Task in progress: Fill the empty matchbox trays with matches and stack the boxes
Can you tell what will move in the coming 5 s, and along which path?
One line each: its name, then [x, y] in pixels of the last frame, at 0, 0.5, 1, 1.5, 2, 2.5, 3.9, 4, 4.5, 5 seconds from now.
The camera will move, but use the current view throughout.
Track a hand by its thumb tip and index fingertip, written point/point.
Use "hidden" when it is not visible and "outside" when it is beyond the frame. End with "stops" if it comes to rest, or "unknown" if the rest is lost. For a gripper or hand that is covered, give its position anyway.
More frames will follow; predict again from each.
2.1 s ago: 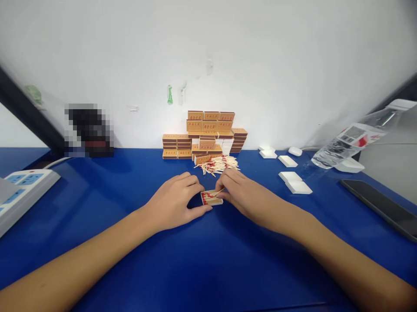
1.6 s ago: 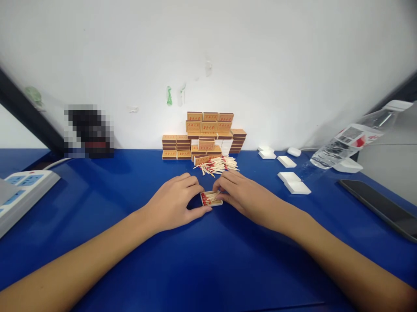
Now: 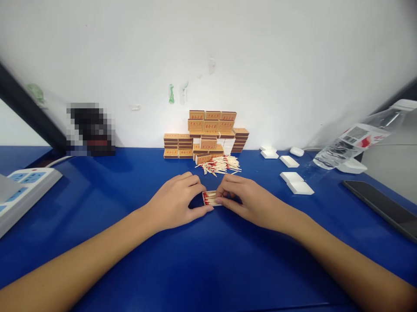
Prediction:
red-tipped match: hidden hidden hidden hidden hidden hidden hidden [233, 172] [232, 178] [213, 193]
right hand: [218, 197]/[219, 202] [216, 199]/[218, 202] [221, 192]/[218, 194] [219, 193]/[219, 197] [217, 194]/[217, 198] [221, 201]/[206, 210] [231, 177]/[228, 181] [237, 170]/[235, 174] [235, 175]/[236, 180] [219, 190]/[218, 196]

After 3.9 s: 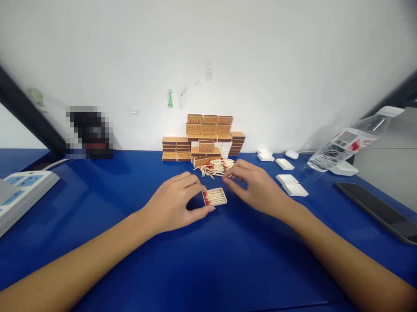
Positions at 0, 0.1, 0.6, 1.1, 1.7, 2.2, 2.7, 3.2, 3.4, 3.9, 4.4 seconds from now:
red-tipped match: hidden [230, 175] [230, 180] [210, 195] [211, 198] hidden hidden hidden hidden hidden hidden
red-tipped match: hidden hidden hidden hidden hidden hidden [232, 172] [234, 174] [215, 188] [211, 195] [211, 197]
right hand: [228, 180]/[225, 183] [234, 172]/[232, 177] [233, 177]/[234, 182] [216, 192]/[216, 197] [216, 195]/[214, 197] [229, 175]/[229, 179] [236, 172]/[238, 176] [241, 173]/[241, 178] [225, 184]/[226, 190] [218, 192]/[218, 197] [216, 195]/[218, 198]

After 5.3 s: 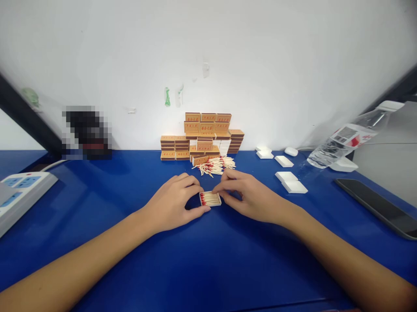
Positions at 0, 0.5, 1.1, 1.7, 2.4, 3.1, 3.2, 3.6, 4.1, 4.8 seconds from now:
red-tipped match: hidden hidden [222, 175] [219, 186] [211, 193] [210, 196] [210, 197] hidden hidden hidden
right hand: [223, 193]/[213, 196] [212, 176]/[217, 176] [229, 174]/[230, 178] [228, 182]/[231, 188] [218, 191]/[219, 196] [218, 197]/[218, 200] [217, 198]/[217, 200] [211, 204]/[215, 205] [216, 197]/[217, 200] [248, 136]/[252, 143]

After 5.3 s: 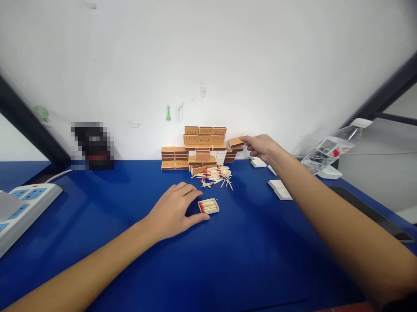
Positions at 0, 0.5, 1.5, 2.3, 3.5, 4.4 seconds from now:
matchbox tray with red-tipped matches: [208, 206] [208, 206] [221, 190] [219, 186] hidden hidden
orange matchbox sleeve: [236, 142] [211, 192] [201, 190] [202, 188] [181, 167] [183, 162]
left hand: [210, 217]/[205, 196] [210, 206]/[207, 182] [202, 200]/[201, 185] [201, 198]/[203, 183] [182, 172]/[179, 160] [184, 166]/[178, 162]
right hand: [238, 138]/[245, 143] [216, 183]/[219, 195] [225, 197]/[221, 186] [222, 193]/[222, 184] [216, 196]/[210, 183] [227, 187]/[224, 191]

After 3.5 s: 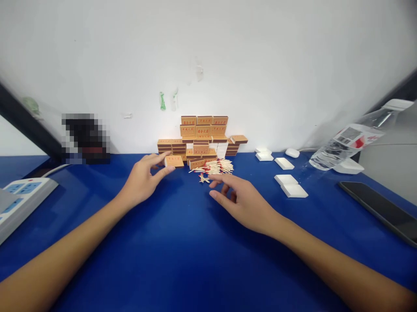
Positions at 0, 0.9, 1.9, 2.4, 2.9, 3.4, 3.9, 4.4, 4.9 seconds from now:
orange matchbox sleeve: [174, 161] [177, 156] stops
white matchbox tray: [285, 180] [285, 180] [285, 180] [285, 180] [284, 180] [223, 207] [214, 215] [197, 199] [196, 198]
left hand: [174, 167]/[173, 154] [179, 160]/[173, 156] [180, 160]/[178, 157] [181, 180]/[179, 177] [191, 197]/[192, 193] [206, 220]/[205, 194] [209, 224]/[211, 215] [196, 206]/[198, 193] [195, 206]/[198, 187]
right hand: [211, 193]/[206, 178] [223, 183]/[220, 188] [230, 176]/[227, 181] [266, 147]/[271, 152] [272, 177]/[283, 171] [225, 185]/[227, 185] [224, 173]/[219, 171] [214, 170]/[216, 168] [221, 174]/[223, 172]

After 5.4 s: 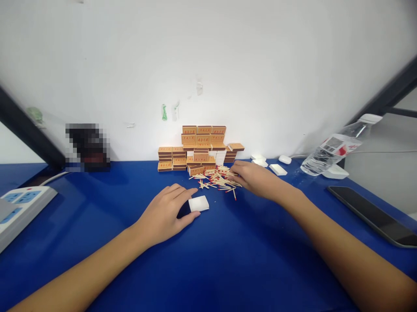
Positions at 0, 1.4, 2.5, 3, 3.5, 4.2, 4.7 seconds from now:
white matchbox tray: [199, 204] [200, 210] [199, 215] [199, 216] [199, 216] [198, 212] [195, 213]
small bunch of matches: [229, 175] [199, 209] [199, 213] [200, 214] [199, 215] [198, 211] [197, 212]
left hand: [198, 212]/[200, 191] [204, 218]/[203, 195] [197, 210]/[192, 211] [199, 212]/[201, 211] [197, 207]/[203, 203] [197, 220]/[196, 208] [193, 212]/[192, 206]
right hand: [229, 176]/[234, 180] [206, 207]/[205, 206] [207, 208]/[203, 211] [205, 205]/[193, 205] [207, 202]/[203, 205] [208, 211]/[208, 214] [207, 224]/[205, 216]

